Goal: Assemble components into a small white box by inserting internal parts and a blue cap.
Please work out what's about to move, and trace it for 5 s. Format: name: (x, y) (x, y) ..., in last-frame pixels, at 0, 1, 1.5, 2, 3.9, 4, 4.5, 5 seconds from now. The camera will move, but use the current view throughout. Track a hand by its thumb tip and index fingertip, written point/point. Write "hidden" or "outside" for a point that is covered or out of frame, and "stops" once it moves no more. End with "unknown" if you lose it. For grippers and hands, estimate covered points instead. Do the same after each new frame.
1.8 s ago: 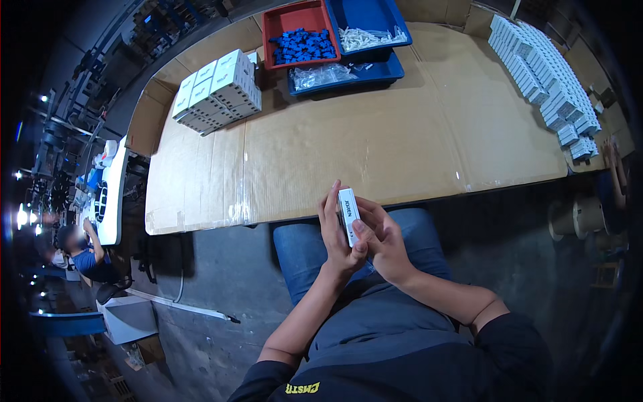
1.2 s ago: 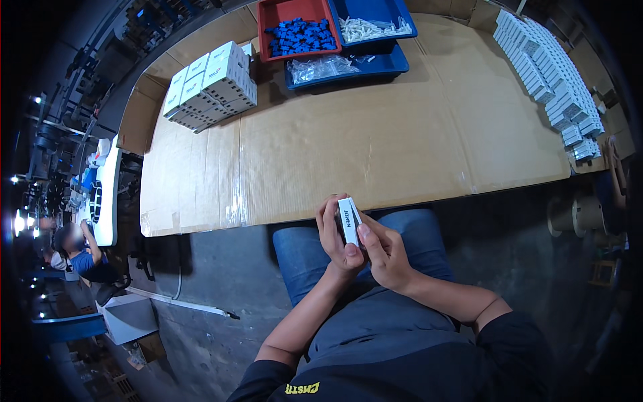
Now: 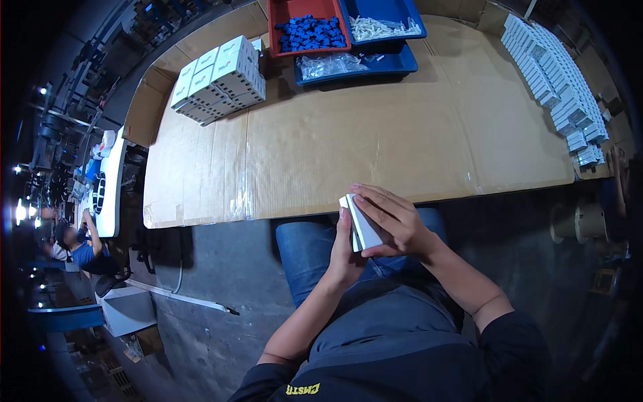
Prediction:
white plastic box base: (352, 223) (343, 197) (337, 199) (349, 201) (344, 213) (343, 215) (327, 209) (348, 219)
white square box cover: (366, 224) (354, 197) (350, 198) (358, 200) (353, 209) (352, 209) (340, 203) (363, 219)
left hand: (335, 210)/(369, 203) (344, 198)/(365, 201) (340, 199)/(352, 192) (345, 200)/(329, 171) (343, 229)/(336, 188) (342, 229)/(335, 189) (314, 204)/(333, 182) (338, 205)/(370, 199)
right hand: (360, 256)/(358, 197) (367, 217)/(363, 189) (366, 216)/(357, 190) (357, 219)/(359, 183) (354, 215)/(344, 200) (357, 213)/(343, 202) (354, 243)/(356, 198) (355, 244)/(351, 197)

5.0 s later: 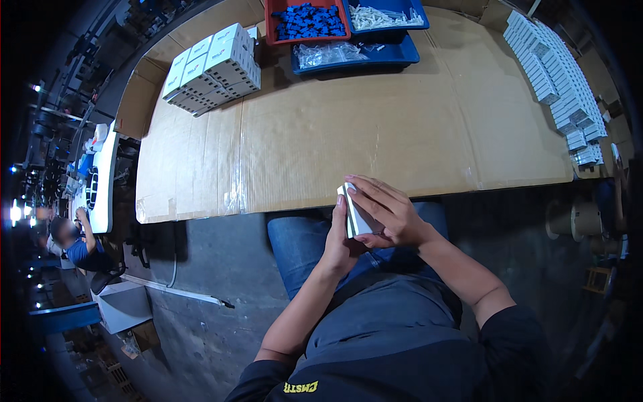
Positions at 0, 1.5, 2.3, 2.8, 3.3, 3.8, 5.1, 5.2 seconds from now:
white plastic box base: (347, 213) (333, 163) (330, 131) stops
white square box cover: (363, 214) (393, 145) (391, 127) stops
small clear plastic bag: hidden hidden hidden (371, 44) (369, 48) (372, 94) (357, 168) (349, 167)
left hand: (337, 199)/(369, 193) (332, 176)/(313, 146) (323, 155)/(308, 121) (323, 153)/(301, 122) (323, 148)/(302, 121) (316, 136)/(305, 120) (350, 174)/(355, 168) (349, 174)/(353, 170)
right hand: (355, 240)/(351, 191) (393, 160)/(405, 151) (397, 142)/(392, 136) (393, 68)/(390, 63) (371, 54)/(374, 52) (383, 99)/(379, 93) (376, 155)/(372, 157) (379, 153)/(380, 150)

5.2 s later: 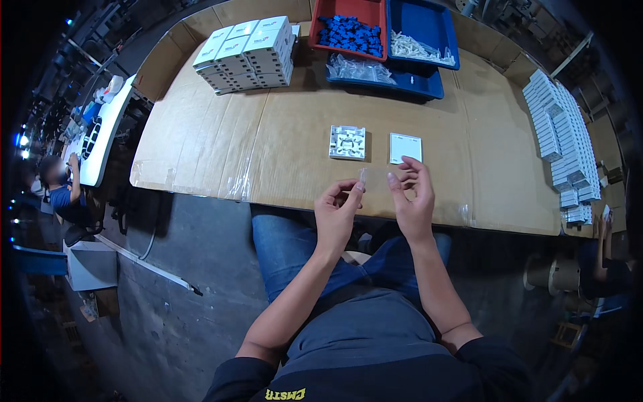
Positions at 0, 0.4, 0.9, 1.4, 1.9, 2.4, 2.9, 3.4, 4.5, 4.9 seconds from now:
small clear plastic bag: (363, 179) (368, 180) (355, 183) (364, 182) (361, 178) (368, 185) (374, 193) (368, 194) (371, 203) (374, 197)
left hand: (361, 186)/(364, 183) (364, 187)/(361, 183) (361, 192)/(359, 189) (362, 192)/(358, 191) (366, 192)/(364, 195) (354, 187)/(357, 184) (364, 208)/(372, 179) (368, 204)/(369, 184) (364, 188)/(382, 201) (361, 185)/(379, 194)
right hand: (394, 173)/(395, 170) (371, 187)/(371, 180) (366, 190)/(362, 184) (373, 187)/(373, 182) (376, 185)/(377, 180) (379, 186)/(375, 177) (374, 192)/(377, 181) (385, 186)/(382, 178) (380, 187)/(363, 187) (385, 180)/(376, 179)

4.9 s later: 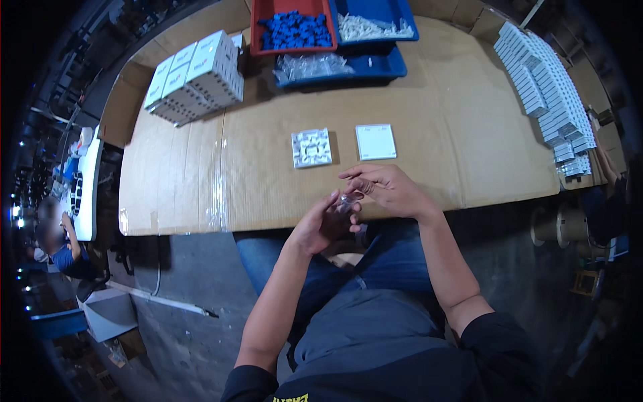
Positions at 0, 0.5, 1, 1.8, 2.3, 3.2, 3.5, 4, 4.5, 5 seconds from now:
small clear plastic bag: (347, 204) (331, 183) (337, 185) (337, 186) (344, 181) (343, 185) (341, 186) (341, 186) (340, 179) (340, 180)
small metal screw: hidden hidden hidden (374, 49) (344, 167) hidden hidden hidden hidden hidden
left hand: (333, 191)/(355, 195) (320, 168)/(343, 173) (324, 170)/(348, 175) (325, 170)/(349, 174) (330, 166)/(355, 170) (330, 175)/(348, 176) (330, 174)/(348, 174) (325, 172)/(351, 174) (325, 165)/(352, 167) (328, 165)/(354, 169)
right hand: (355, 184)/(346, 183) (398, 42)/(395, 39) (398, 27)/(395, 27) (381, 46)/(375, 43) (352, 168)/(351, 164) (334, 178)/(333, 177) (331, 181)/(333, 183) (345, 135)/(346, 138) (375, 30)/(373, 27) (378, 27)/(379, 26)

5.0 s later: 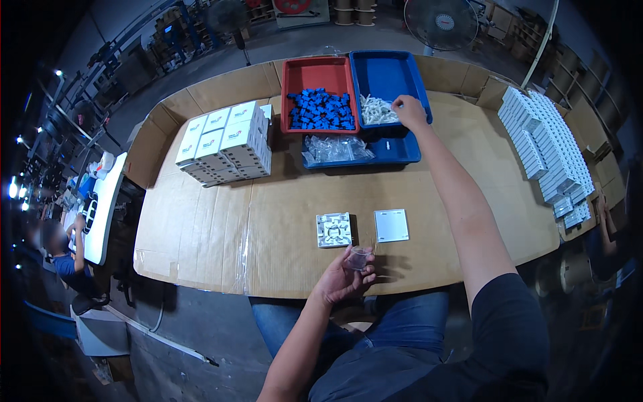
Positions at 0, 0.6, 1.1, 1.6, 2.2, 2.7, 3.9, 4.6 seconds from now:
white plastic wall plug: (393, 108) (389, 215) (363, 258) hidden hidden hidden hidden hidden
right hand: (393, 108)/(394, 106) (395, 214)/(392, 211) (372, 257)/(368, 252) (363, 259)/(360, 257) (350, 258)/(354, 264) (368, 213)/(364, 214) (386, 108)/(385, 108) (390, 101)/(389, 93)

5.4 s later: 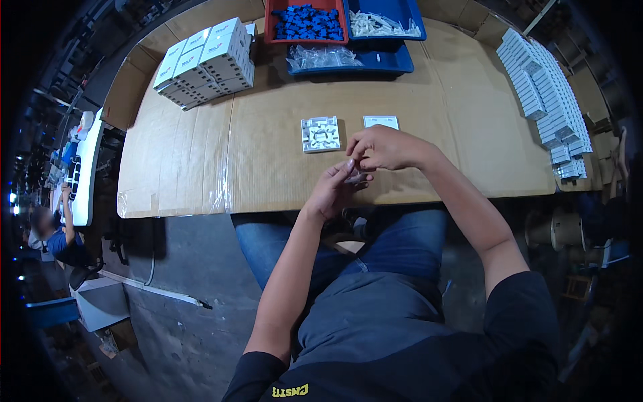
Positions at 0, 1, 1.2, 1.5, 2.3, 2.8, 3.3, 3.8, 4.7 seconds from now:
white plastic wall plug: hidden hidden hidden hidden (377, 17) (386, 70) (357, 164) hidden hidden
left hand: (348, 160)/(363, 162) (340, 161)/(361, 166) (338, 155)/(362, 158) (340, 152)/(364, 154) (343, 152)/(368, 153) (331, 152)/(357, 158) (339, 158)/(364, 165) stops
right hand: (363, 165)/(356, 163) (356, 168)/(359, 171) (363, 114)/(364, 114) (375, 41)/(373, 39) (371, 18)/(369, 15) (390, 74)/(382, 68) (364, 158)/(363, 155) (355, 171)/(354, 171) (347, 166)/(348, 171)

